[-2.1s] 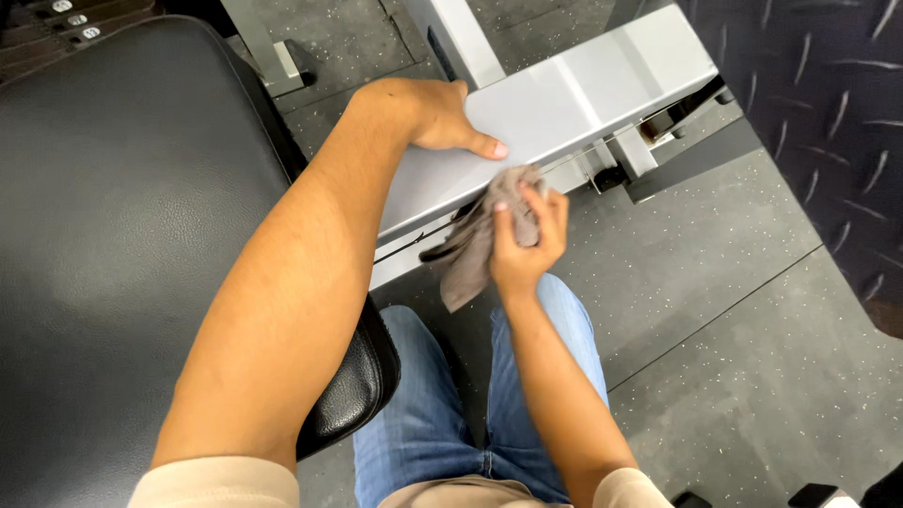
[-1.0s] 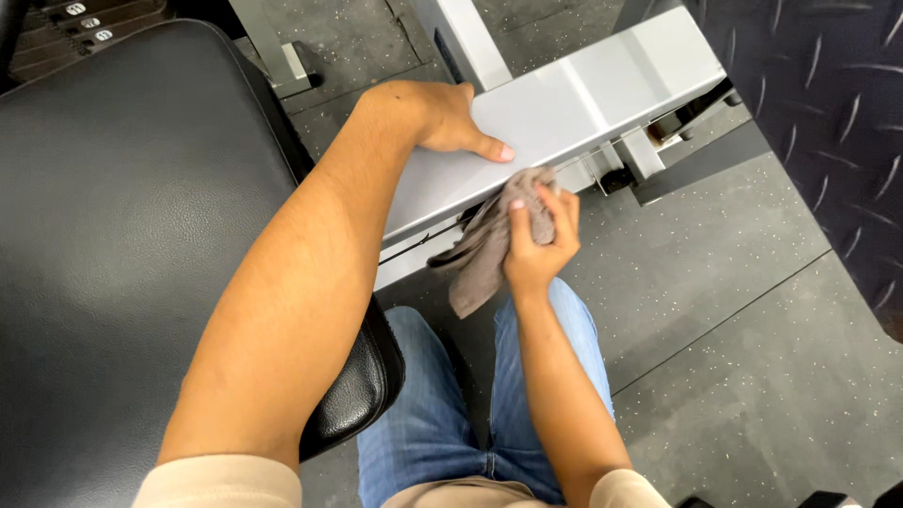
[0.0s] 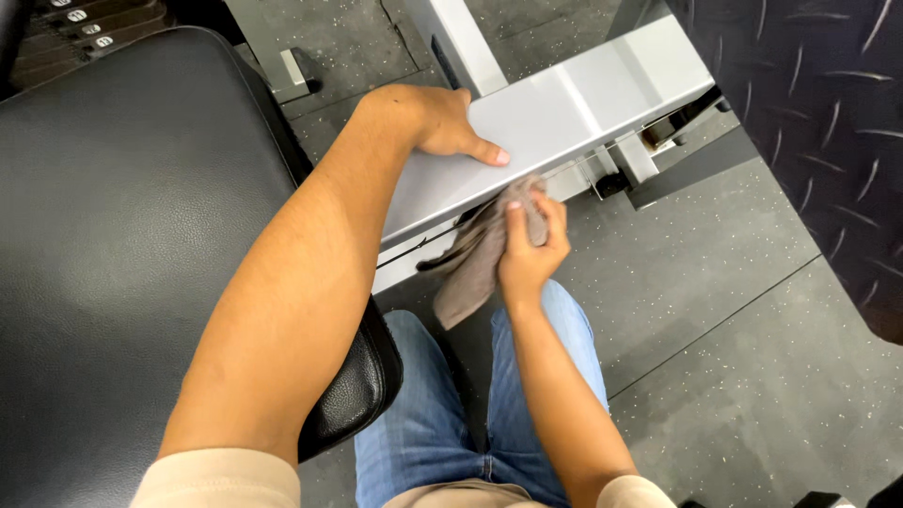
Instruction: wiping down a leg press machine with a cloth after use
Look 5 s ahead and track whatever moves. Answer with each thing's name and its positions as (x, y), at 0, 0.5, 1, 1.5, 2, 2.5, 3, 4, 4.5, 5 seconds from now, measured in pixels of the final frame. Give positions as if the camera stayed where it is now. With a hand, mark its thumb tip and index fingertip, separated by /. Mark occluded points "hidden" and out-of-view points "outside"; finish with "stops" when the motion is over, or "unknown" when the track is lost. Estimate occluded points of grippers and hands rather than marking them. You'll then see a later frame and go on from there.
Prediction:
gray-brown cloth: (481, 247) (485, 240) (511, 213) (497, 230) (506, 221) (489, 233) (506, 218) (500, 222) (502, 225) (477, 240)
right hand: (518, 204)/(528, 197) (513, 199)/(524, 191) (536, 185)/(554, 173) (515, 196)/(537, 187) (527, 185)/(547, 175) (502, 196)/(524, 186) (529, 182)/(552, 172) (518, 187)/(538, 177) (523, 188)/(544, 180) (488, 203)/(511, 193)

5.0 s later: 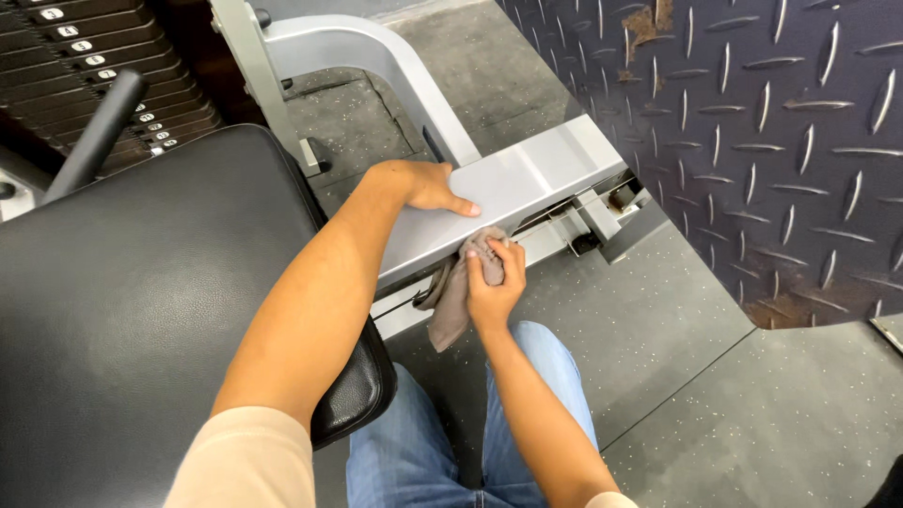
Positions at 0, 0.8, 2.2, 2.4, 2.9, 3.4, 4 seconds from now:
gray-brown cloth: (461, 281) (463, 280) (427, 298) (441, 290) (425, 296) (433, 295) (405, 294)
left hand: (481, 208)/(443, 179) (481, 206)/(444, 175) (479, 210)/(445, 178) (480, 211)/(447, 177) (481, 213)/(444, 172) (448, 239)/(435, 203) (370, 240)/(387, 231)
right hand: (470, 250)/(487, 242) (473, 247)/(489, 238) (438, 266)/(454, 257) (457, 259)/(474, 254) (427, 269)/(445, 261) (442, 259)/(460, 251) (393, 283)/(409, 273)

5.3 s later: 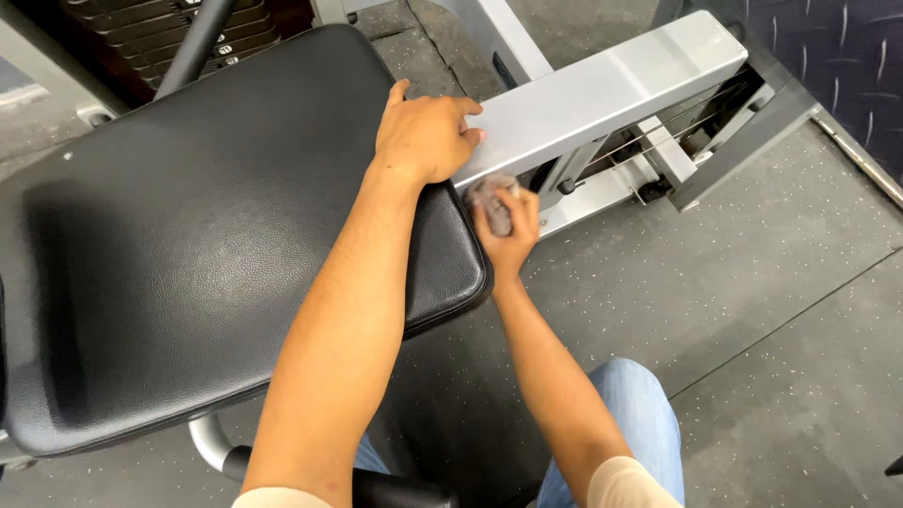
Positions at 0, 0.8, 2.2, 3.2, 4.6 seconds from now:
gray-brown cloth: (491, 206) (483, 205) (504, 207) (572, 193) (574, 174)
left hand: (477, 130)/(478, 113) (465, 122)/(477, 110) (466, 125)/(477, 111) (428, 130)/(426, 139) (524, 150)/(532, 151)
right hand: (479, 200)/(493, 191) (466, 203)/(482, 192) (506, 188)/(519, 178) (578, 157)/(591, 146) (579, 157)/(593, 153)

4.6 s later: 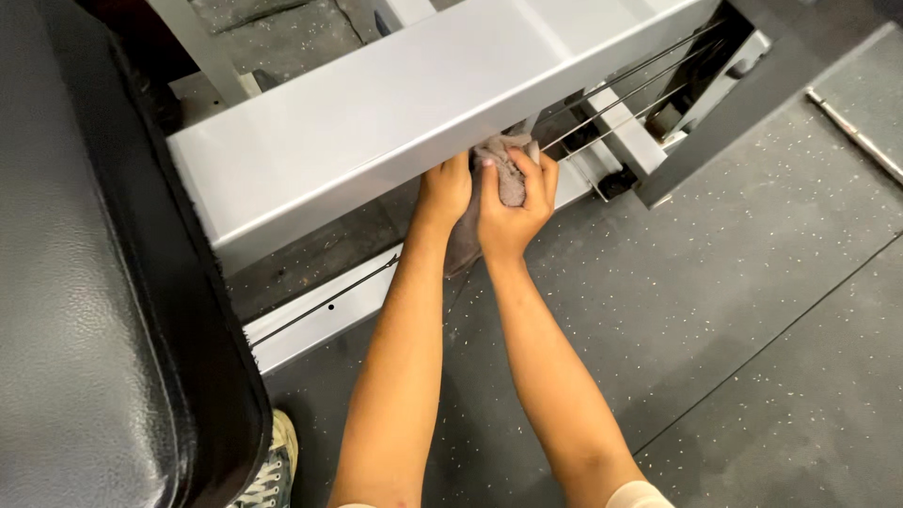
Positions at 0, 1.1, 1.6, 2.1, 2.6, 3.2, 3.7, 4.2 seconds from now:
gray-brown cloth: (484, 183) (489, 208) (484, 210) (489, 207) (480, 216) (493, 201) (484, 211) (495, 212)
left hand: (420, 148)/(431, 149) (427, 154)/(435, 153) (434, 144)/(442, 142) (441, 138)/(450, 134) (446, 133)/(456, 128) (448, 138)/(458, 132) (452, 138)/(462, 131) (456, 137)/(466, 130)
right hand: (489, 157)/(507, 150) (493, 174)/(505, 167) (488, 179)/(499, 168) (496, 170)/(512, 158) (483, 183)/(494, 171) (508, 172)/(518, 164) (487, 182)/(497, 172) (512, 173)/(518, 165)

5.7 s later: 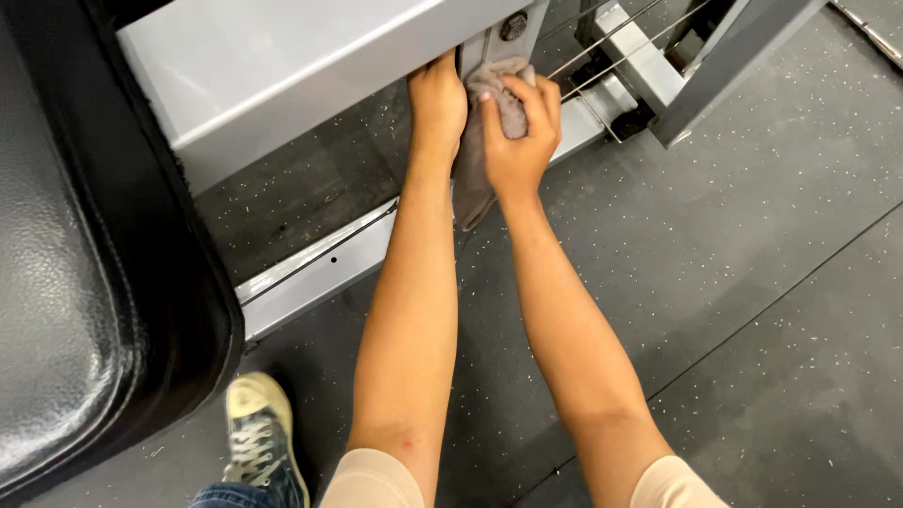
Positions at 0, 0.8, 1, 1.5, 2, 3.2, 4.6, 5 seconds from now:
left hand: (459, 47)/(474, 38) (425, 130)/(412, 80) (455, 127)/(433, 64) (464, 106)/(437, 71) (459, 106)/(442, 72) (439, 201)/(416, 158) (465, 121)/(441, 78) (464, 120)/(442, 75)
right hand: (489, 92)/(502, 79) (496, 82)/(508, 69) (485, 87)/(499, 69) (502, 80)/(515, 70) (484, 88)/(496, 70) (496, 95)/(507, 79) (505, 79)/(518, 61) (503, 77)/(513, 60)

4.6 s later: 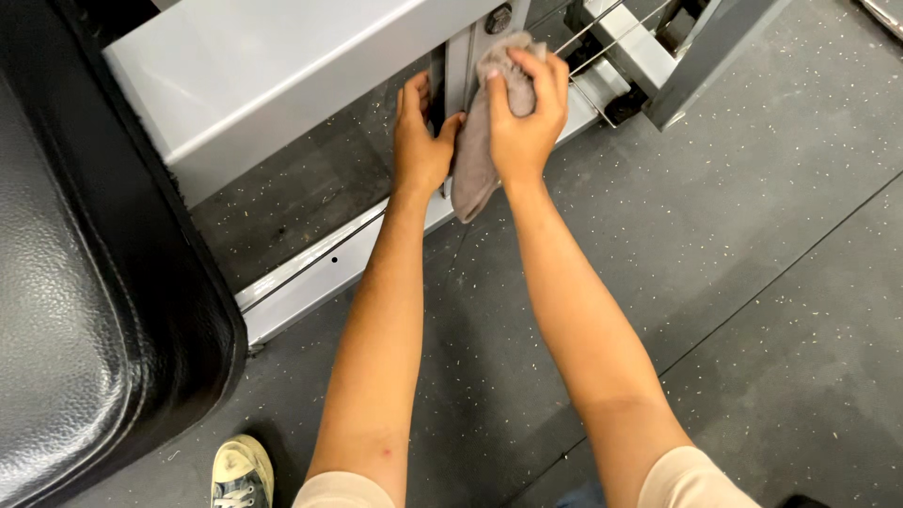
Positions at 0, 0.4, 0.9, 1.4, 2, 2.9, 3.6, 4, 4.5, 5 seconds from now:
gray-brown cloth: (487, 119) (483, 115) (482, 126) (484, 126) (479, 131) (482, 125) (481, 143) (483, 136) (565, 149) (485, 143)
left hand: (459, 115)/(432, 73) (458, 114)/(433, 71) (457, 113)/(433, 71) (456, 114)/(433, 70) (425, 92)/(434, 74) (433, 92)/(433, 74) (437, 92)/(435, 74) stops
right hand: (497, 72)/(509, 52) (494, 70)/(504, 52) (478, 93)/(484, 77) (493, 85)/(499, 69) (473, 104)/(478, 92) (490, 84)/(497, 68) (491, 110)/(496, 92) (475, 117)/(475, 103) (603, 88)/(601, 72) (470, 130)/(469, 120)

